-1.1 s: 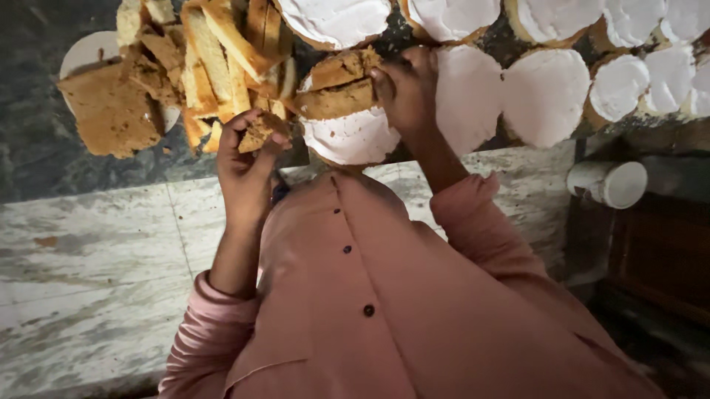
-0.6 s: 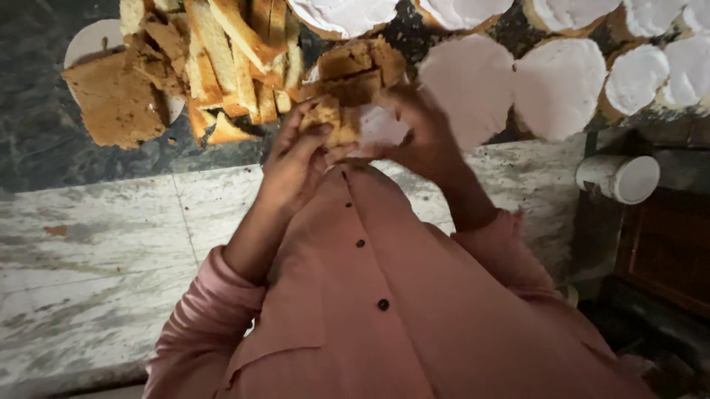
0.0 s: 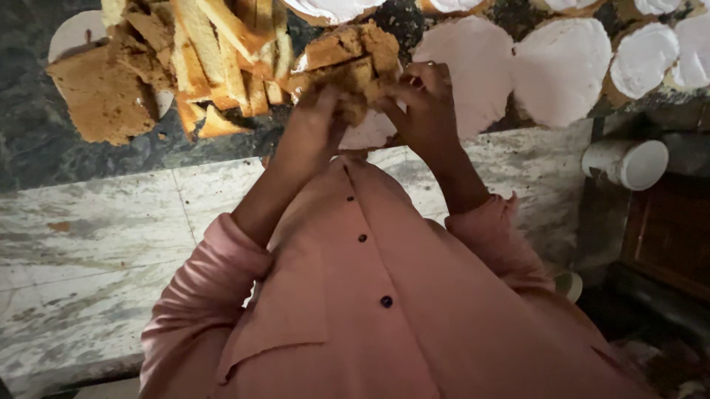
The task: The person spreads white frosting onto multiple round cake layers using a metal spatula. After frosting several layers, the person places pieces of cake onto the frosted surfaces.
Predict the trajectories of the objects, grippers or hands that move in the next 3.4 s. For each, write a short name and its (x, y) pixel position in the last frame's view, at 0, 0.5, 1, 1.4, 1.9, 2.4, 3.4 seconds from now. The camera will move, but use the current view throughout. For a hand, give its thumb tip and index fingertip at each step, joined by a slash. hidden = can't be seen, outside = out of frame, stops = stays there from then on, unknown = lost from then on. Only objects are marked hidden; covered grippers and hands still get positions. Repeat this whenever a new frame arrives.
small brown cake chunk: (351, 103) (316, 122) stops
brown cake scrap: hidden hidden hidden hidden (275, 84) (318, 103) (300, 101)
left hand: (345, 121)/(343, 94) (316, 109)/(309, 100) (189, 64)/(153, 19) (176, 64)/(159, 30) (281, 125)/(269, 84) (308, 112)/(318, 85) (300, 125)/(284, 109)
right hand: (380, 102)/(391, 91) (379, 99)/(385, 90) (437, 105)/(442, 100) (456, 134)/(460, 133) (386, 129)/(387, 117) (367, 128)/(370, 115) (375, 102)/(374, 95)

